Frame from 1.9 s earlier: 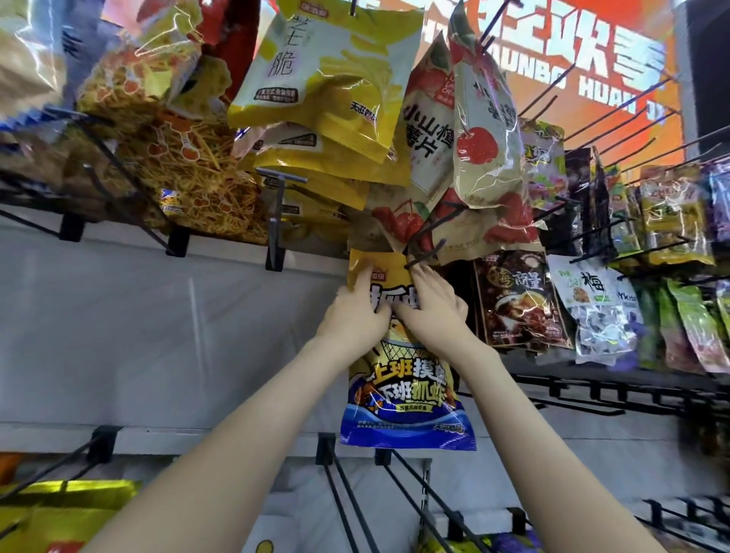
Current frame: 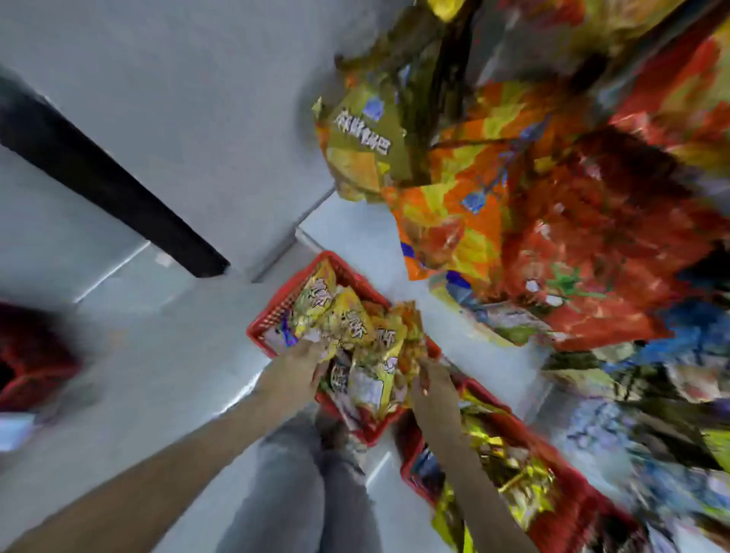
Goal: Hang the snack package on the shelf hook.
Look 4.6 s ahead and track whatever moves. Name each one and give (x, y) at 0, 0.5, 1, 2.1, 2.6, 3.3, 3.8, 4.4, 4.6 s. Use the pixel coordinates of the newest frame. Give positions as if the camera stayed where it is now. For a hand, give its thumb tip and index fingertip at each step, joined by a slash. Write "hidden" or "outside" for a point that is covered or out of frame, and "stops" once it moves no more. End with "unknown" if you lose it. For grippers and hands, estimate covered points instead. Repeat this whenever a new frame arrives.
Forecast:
bunch of yellow and blue shrimp snack bags: (359, 336) (349, 335) (395, 329) hidden hidden hidden hidden hidden hidden
right hand: (414, 372)/(417, 357) (378, 343)/(385, 342) (412, 326)/(411, 343) unknown

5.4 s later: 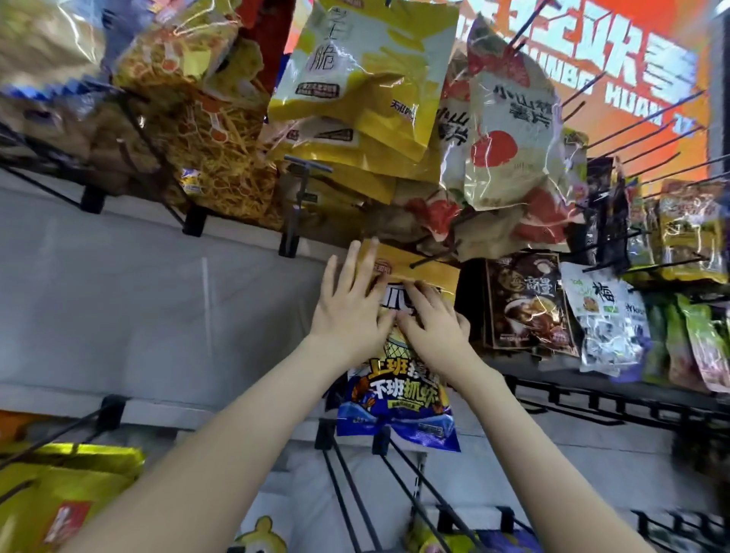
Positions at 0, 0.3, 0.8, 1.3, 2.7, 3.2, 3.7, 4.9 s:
bunch of yellow and blue shrimp snack bags: (401, 348) (397, 348) (361, 351) stops
left hand: (397, 304)/(387, 267) (385, 314)/(384, 278) outside/(274, 539) unknown
right hand: (399, 305)/(405, 276) (395, 327)/(402, 291) outside/(275, 551) unknown

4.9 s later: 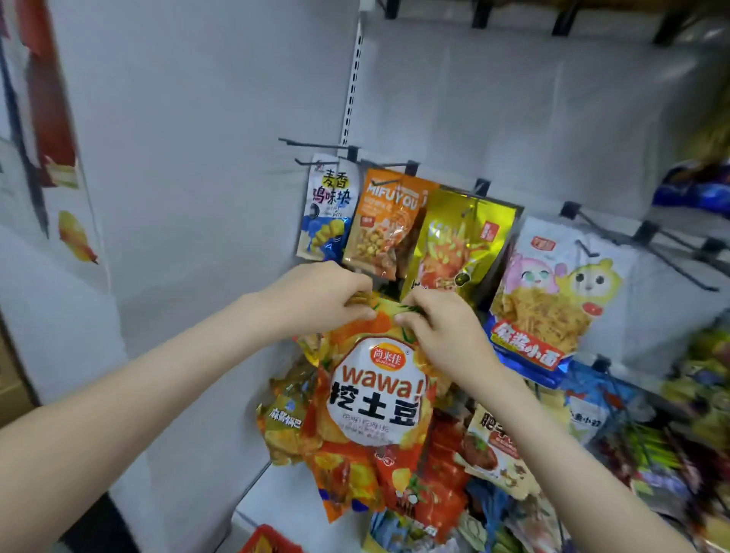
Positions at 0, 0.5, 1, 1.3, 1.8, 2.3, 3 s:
orange wawa potato chip bag: (371, 390) (356, 189) (415, 120) (434, 100) (474, 103) (528, 54) (537, 46)
left hand: (379, 308)/(359, 306) (402, 114)/(402, 117) outside outside outside outside outside
right hand: (394, 312)/(408, 321) (424, 124)/(422, 132) (498, 12)/(498, 20) outside/(528, 7) (557, 5)/(547, 18) outside outside

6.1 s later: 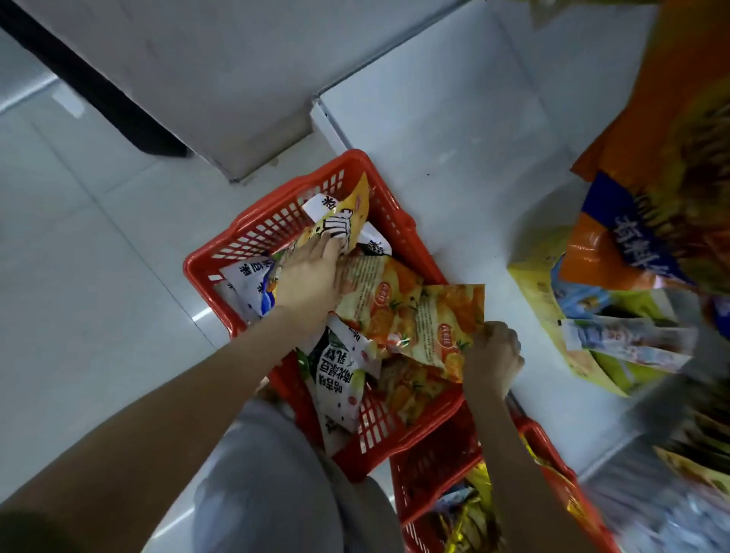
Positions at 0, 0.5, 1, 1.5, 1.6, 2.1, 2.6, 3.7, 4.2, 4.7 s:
orange wawa potato chip bag: (443, 328) (507, 424) hidden hidden hidden hidden hidden hidden hidden hidden

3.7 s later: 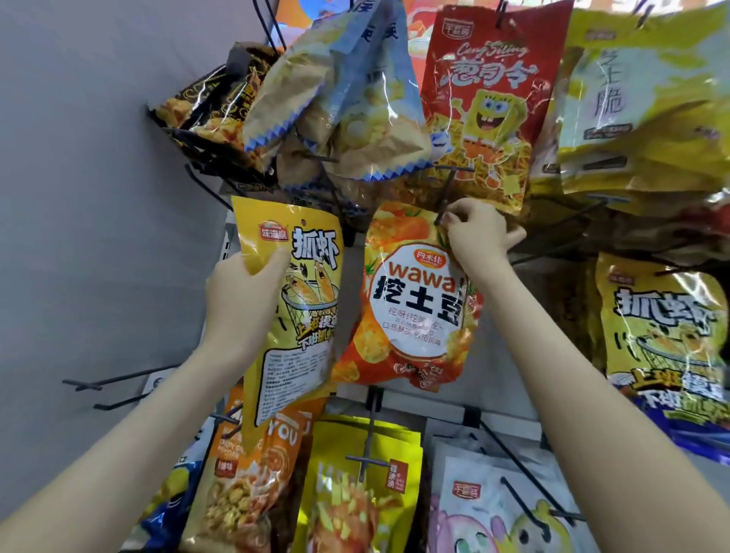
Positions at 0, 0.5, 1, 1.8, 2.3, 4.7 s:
yellow and blue shrimp snack bag: (291, 314) (353, 281) (554, 351) outside outside hidden
left hand: (288, 245)/(269, 285) (356, 269)/(361, 311) (557, 348)/(553, 312) outside (728, 287)/(715, 228) unknown
right hand: (451, 206)/(441, 209) (403, 233)/(424, 210) (530, 270)/(524, 287) outside outside unknown

